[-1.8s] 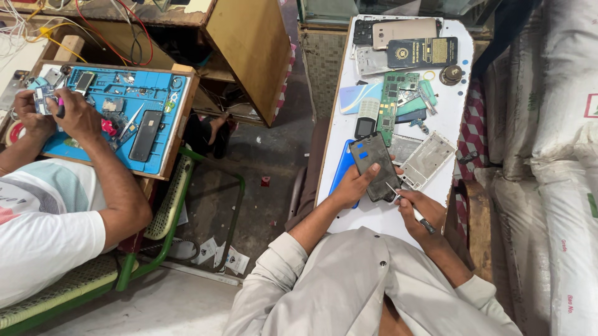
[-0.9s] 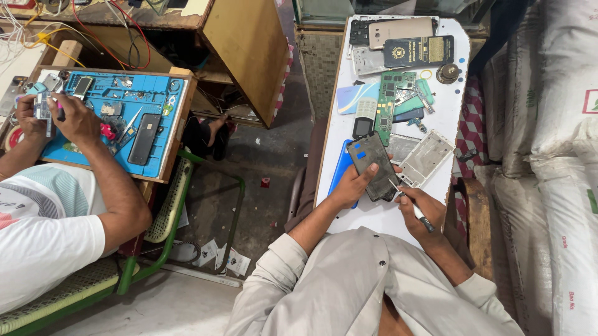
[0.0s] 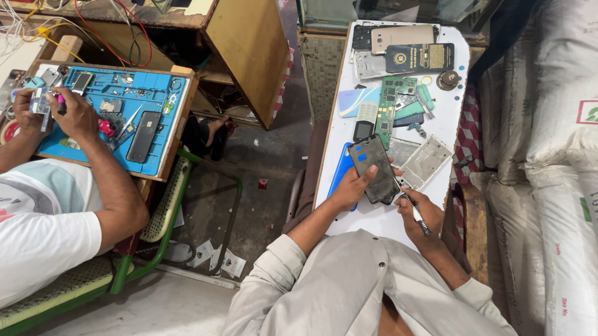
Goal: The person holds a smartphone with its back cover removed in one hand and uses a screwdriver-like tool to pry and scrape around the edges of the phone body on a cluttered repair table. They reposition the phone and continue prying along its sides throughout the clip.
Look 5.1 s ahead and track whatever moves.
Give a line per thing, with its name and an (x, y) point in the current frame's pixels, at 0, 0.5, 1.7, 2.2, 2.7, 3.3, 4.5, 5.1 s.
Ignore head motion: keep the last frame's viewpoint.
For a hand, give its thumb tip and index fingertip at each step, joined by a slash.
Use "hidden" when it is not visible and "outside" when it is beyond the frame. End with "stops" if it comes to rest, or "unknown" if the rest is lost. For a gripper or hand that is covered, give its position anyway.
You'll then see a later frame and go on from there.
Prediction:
dark disassembled smartphone with blue stickers: (374, 169) (358, 167) (337, 178) (328, 173) (322, 172) (328, 177) (330, 175) (339, 168)
white and black screwdriver: (414, 210) (398, 208) (363, 216) (356, 208) (341, 208) (348, 215) (358, 213) (368, 211)
left hand: (375, 163)/(392, 159) (356, 159)/(376, 156) (340, 179)/(351, 169) (333, 181)/(340, 160) (335, 176)/(345, 157) (332, 181)/(342, 163) (334, 176)/(346, 165) (344, 175)/(356, 162)
right hand: (402, 199)/(403, 188) (386, 195)/(388, 183) (353, 207)/(351, 204) (346, 197)/(346, 189) (340, 203)/(338, 194) (340, 208)/(338, 200) (350, 203)/(350, 197) (359, 201)/(360, 193)

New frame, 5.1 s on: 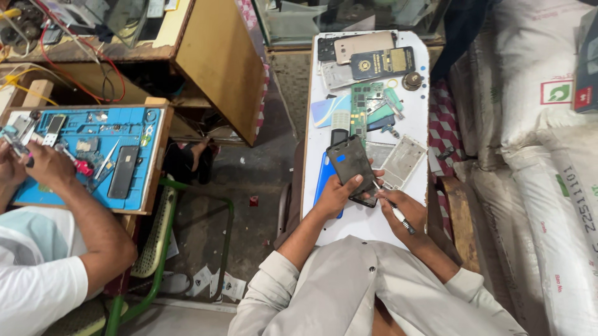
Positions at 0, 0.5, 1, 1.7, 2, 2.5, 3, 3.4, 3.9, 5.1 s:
dark disassembled smartphone with blue stickers: (353, 169) (362, 168) (366, 165) (362, 168) (361, 167) (361, 166) stops
white and black screwdriver: (395, 210) (401, 216) (413, 209) (407, 211) (401, 212) (399, 214) (408, 210) (405, 213) (402, 212) (415, 205)
left hand: (361, 175)/(370, 159) (371, 174)/(381, 163) (374, 173)/(385, 162) (365, 173)/(380, 164) (364, 173)/(379, 164) (365, 172)/(379, 164) (368, 171)/(380, 164) (370, 170)/(383, 163) stops
right hand: (383, 201)/(382, 192) (387, 207)/(386, 198) (399, 198)/(399, 189) (393, 201)/(391, 193) (388, 204)/(386, 196) (385, 204)/(384, 197) (394, 201)/(393, 193) (391, 205)/(390, 198) (389, 205)/(388, 196) (401, 197)/(401, 190)

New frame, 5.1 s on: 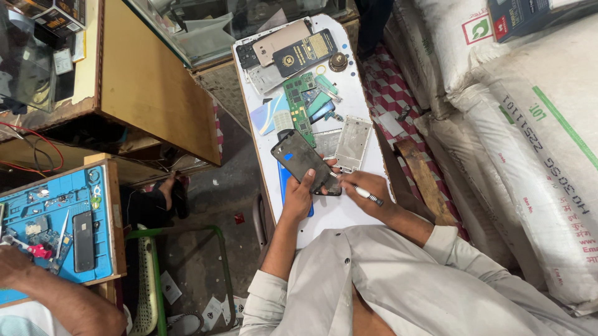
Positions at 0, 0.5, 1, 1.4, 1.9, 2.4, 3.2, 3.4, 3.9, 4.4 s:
white and black screwdriver: (358, 189) (358, 191) (355, 193) (355, 191) (356, 190) (350, 194) (350, 198) (357, 189) stops
left hand: (312, 168)/(322, 156) (312, 168)/(323, 157) (313, 169)/(323, 158) (312, 169)/(322, 156) (308, 170)/(320, 158) (306, 169)/(319, 158) (307, 170)/(323, 165) (311, 171)/(321, 163) (316, 176)/(318, 165) (323, 177)/(325, 172)

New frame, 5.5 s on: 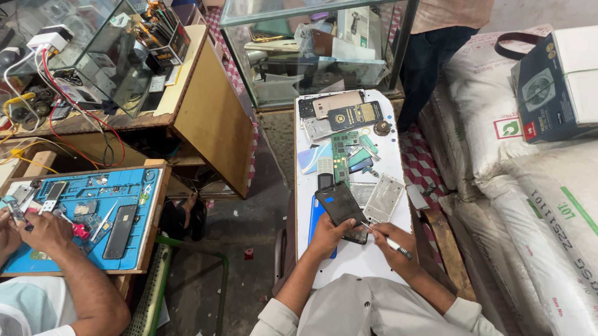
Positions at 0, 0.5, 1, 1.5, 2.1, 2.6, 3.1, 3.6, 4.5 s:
white and black screwdriver: (389, 241) (394, 238) (391, 247) (387, 247) (384, 246) (391, 243) (382, 246) stops
right hand: (375, 233)/(373, 227) (381, 230)/(377, 226) (377, 237)/(376, 230) (374, 236)/(373, 229) (372, 237)/(370, 229) (377, 231)/(374, 222) (370, 238)/(366, 230) (366, 241)/(362, 234) (367, 243)/(363, 233)

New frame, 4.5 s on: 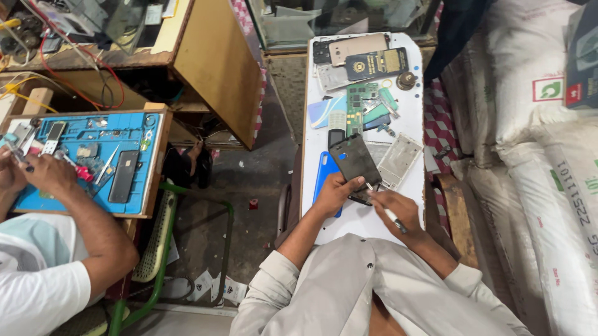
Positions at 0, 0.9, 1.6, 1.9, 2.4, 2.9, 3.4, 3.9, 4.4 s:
right hand: (375, 202)/(372, 193) (377, 201)/(373, 190) (376, 201)/(372, 189) (374, 200)/(371, 189) (381, 195)/(377, 184) stops

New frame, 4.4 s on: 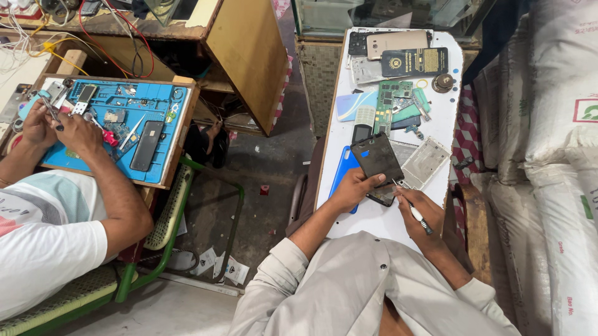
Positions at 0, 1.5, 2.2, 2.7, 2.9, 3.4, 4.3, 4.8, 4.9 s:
right hand: (401, 197)/(399, 187) (406, 195)/(405, 185) (406, 196)/(405, 186) (402, 198)/(399, 189) (399, 198)/(397, 189) (406, 198)/(403, 189) (404, 199)/(411, 189) (396, 203)/(396, 198) (404, 196)/(400, 197)

